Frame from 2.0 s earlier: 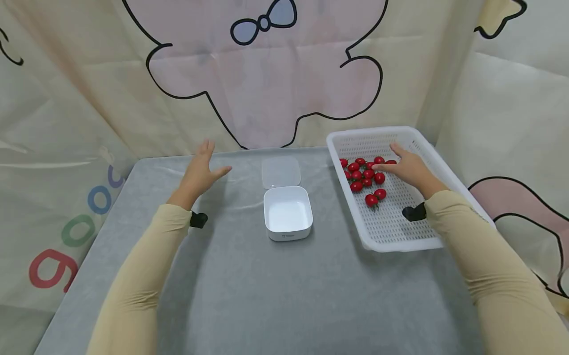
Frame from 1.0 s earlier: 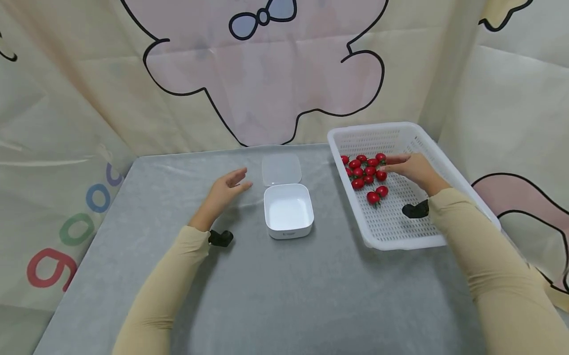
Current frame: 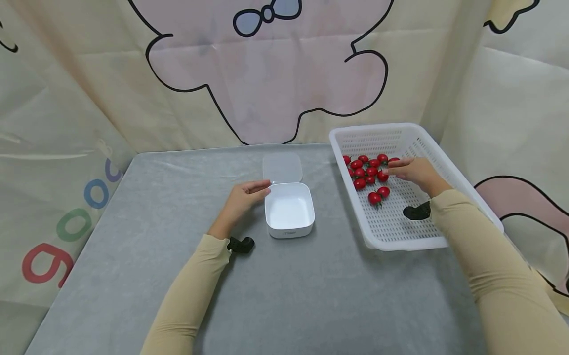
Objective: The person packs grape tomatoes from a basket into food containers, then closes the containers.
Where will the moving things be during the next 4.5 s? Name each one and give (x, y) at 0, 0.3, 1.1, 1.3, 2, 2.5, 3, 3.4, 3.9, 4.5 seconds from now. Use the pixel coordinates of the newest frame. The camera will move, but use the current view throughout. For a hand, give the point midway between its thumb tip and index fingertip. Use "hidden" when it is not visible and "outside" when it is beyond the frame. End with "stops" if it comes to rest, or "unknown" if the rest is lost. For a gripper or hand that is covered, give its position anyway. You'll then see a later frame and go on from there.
red grape tomato: (383, 177) (383, 177) (383, 177) (382, 177) (383, 176) (382, 169) (380, 162) (376, 152) (366, 147) (349, 143)
right hand: (392, 166) (392, 168) (389, 170) (388, 170) (385, 171) (385, 164) (383, 158) (380, 148) (370, 142) (353, 138)

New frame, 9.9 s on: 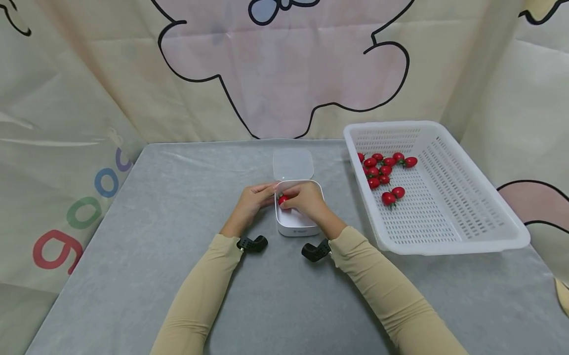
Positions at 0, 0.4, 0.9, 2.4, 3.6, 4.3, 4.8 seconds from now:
right hand: (285, 201) (284, 201) (285, 199) (323, 138) (389, 141) (388, 154) (391, 159)

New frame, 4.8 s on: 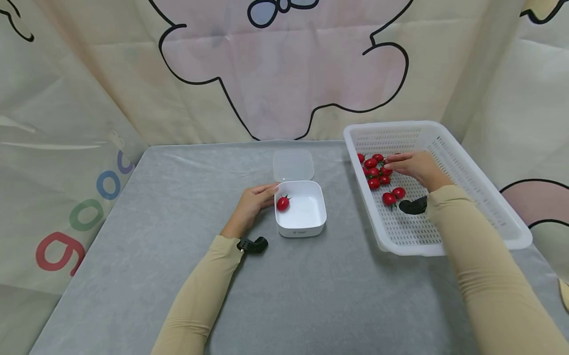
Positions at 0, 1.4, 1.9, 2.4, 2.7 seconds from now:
red grape tomato: (386, 171) (386, 166) (382, 150) (374, 143) (367, 143)
right hand: (391, 160) (389, 163) (386, 147) (378, 139) (372, 139)

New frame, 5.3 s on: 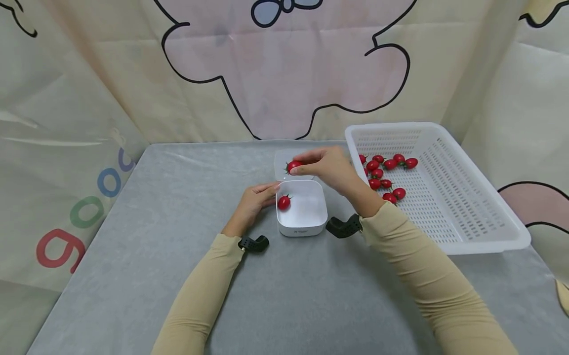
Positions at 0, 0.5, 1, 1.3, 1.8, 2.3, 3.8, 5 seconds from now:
red grape tomato: (294, 167) (289, 176) (290, 196) (288, 201) (288, 206) (289, 208) (296, 223) (296, 223)
right hand: (296, 165) (289, 175) (289, 195) (286, 201) (286, 206) (289, 211) (327, 145) (392, 158)

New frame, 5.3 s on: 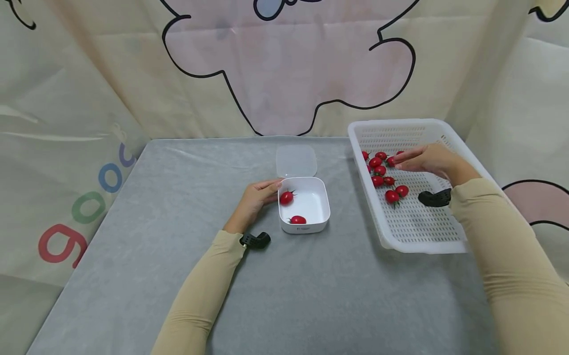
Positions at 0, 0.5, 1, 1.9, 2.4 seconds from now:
red grape tomato: (389, 180) (389, 180) (390, 179) (383, 152) (366, 141)
right hand: (397, 162) (395, 171) (390, 177) (387, 149) (371, 138)

